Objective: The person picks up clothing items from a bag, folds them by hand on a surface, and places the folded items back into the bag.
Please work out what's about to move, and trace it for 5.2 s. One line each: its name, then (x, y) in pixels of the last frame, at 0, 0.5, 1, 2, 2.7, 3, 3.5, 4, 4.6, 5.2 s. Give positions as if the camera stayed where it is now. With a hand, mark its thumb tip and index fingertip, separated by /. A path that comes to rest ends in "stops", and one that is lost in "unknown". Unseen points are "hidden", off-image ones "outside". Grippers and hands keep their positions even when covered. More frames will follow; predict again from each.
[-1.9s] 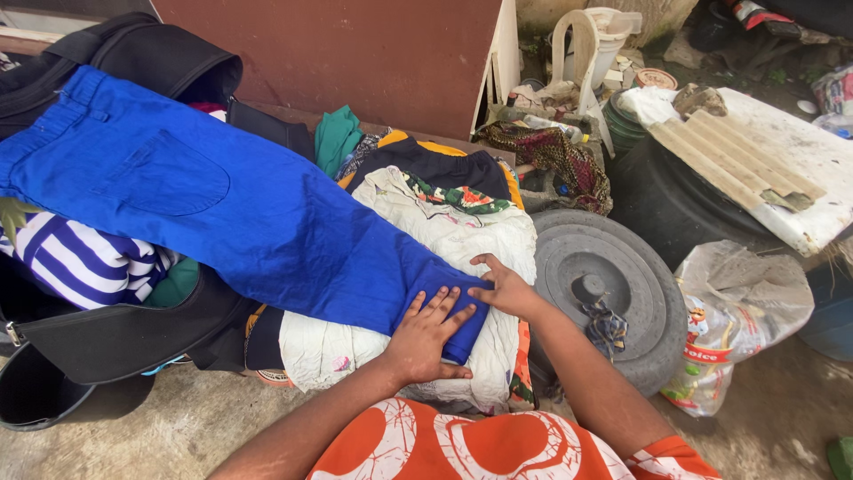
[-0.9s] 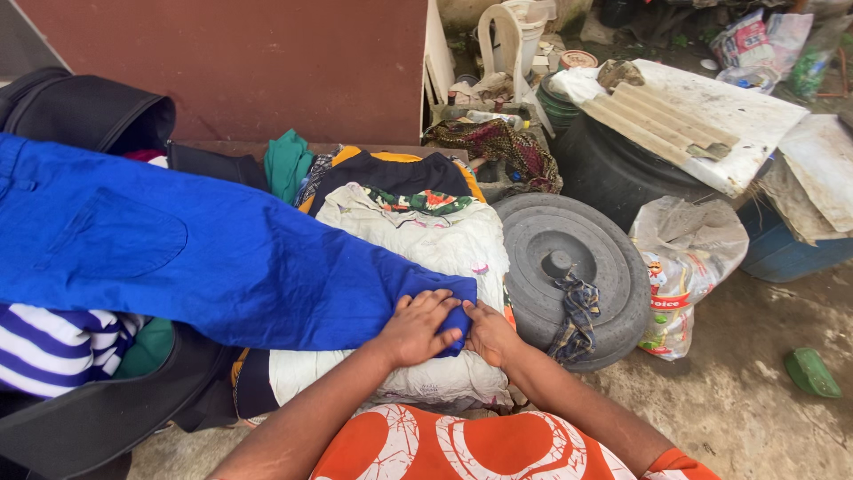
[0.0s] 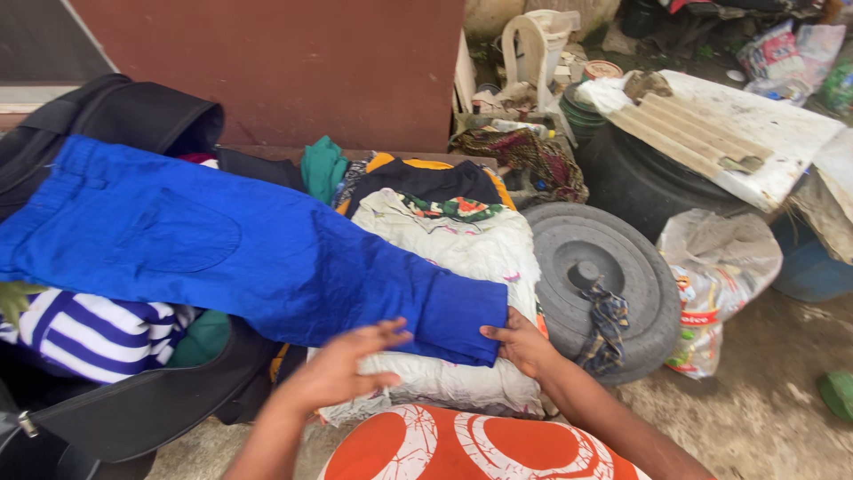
blue trousers: (260, 251) (272, 243) (323, 237) (416, 272) (436, 304) (421, 292) (414, 284) (413, 278) stops
left hand: (393, 382)/(403, 335) (24, 241)/(44, 233) (176, 66)/(175, 39) (488, 399)/(523, 326) (524, 427)/(544, 392) (495, 450)/(499, 414) (449, 381)/(442, 364) (455, 400)/(489, 375) (444, 408)/(477, 375) (450, 411)/(480, 378)
right hand: (482, 329)/(485, 309) (487, 323)/(485, 303) (526, 341)/(525, 311) (564, 410)/(569, 380) (578, 414)/(567, 345) (550, 410)/(533, 385) (500, 343)/(512, 345) (492, 340)/(509, 330) (468, 360)/(456, 328) (480, 325)/(470, 296)

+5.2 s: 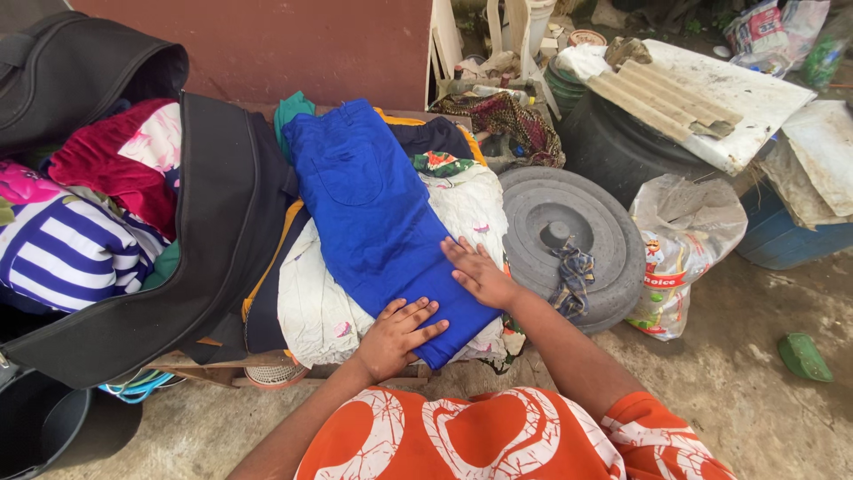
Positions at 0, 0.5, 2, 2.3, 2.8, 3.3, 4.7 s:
blue trousers: (382, 229) (381, 216) (391, 237) (386, 236) (381, 238) (383, 236) (404, 252)
left hand: (420, 356)/(448, 323) (418, 323)/(428, 293) (375, 290)/(341, 246) (381, 290)/(376, 232) (411, 308)/(400, 264) (372, 341)/(393, 287) (363, 348)/(381, 306)
right hand: (452, 278)/(442, 250) (483, 294)/(487, 244) (458, 263)/(460, 264) (462, 268)/(468, 240) (404, 285)/(397, 248) (439, 279)/(441, 240) (438, 288)/(441, 278)

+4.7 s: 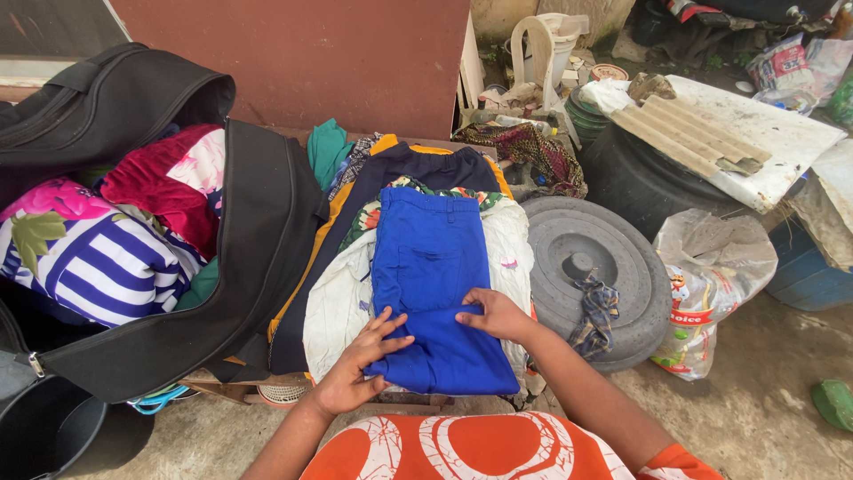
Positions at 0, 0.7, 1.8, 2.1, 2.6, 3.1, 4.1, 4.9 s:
blue trousers: (433, 287) (433, 283) (434, 272) (442, 270) (431, 266) (432, 269) (446, 298) (445, 270)
left hand: (395, 387)/(411, 342) (396, 350)/(403, 343) (389, 283)/(367, 250) (428, 296)/(425, 259) (428, 317)/(416, 266) (380, 353)/(402, 277) (400, 346)/(394, 281) (405, 264)/(374, 229)
right hand: (463, 323)/(466, 312) (500, 356)/(477, 318) (477, 284)/(488, 272) (479, 294)/(489, 250) (442, 312)/(447, 266) (468, 340)/(468, 274) (520, 305)/(510, 304) (485, 267)/(502, 264)

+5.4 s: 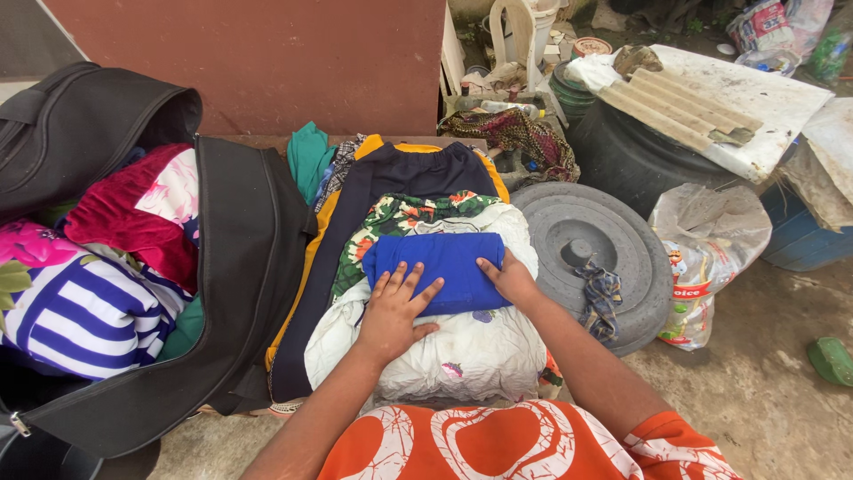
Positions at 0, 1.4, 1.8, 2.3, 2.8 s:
blue trousers: (436, 272) (594, 313) (562, 387) (426, 371) (50, 404)
left hand: (436, 331)/(443, 281) (583, 406)/(584, 338) (559, 435)/(542, 327) (407, 407)/(421, 364) outside/(6, 378)
right hand: (479, 259)/(494, 250) (606, 348)/(596, 318) (605, 405)/(568, 352) (515, 368)/(502, 341) (333, 392)/(322, 362)

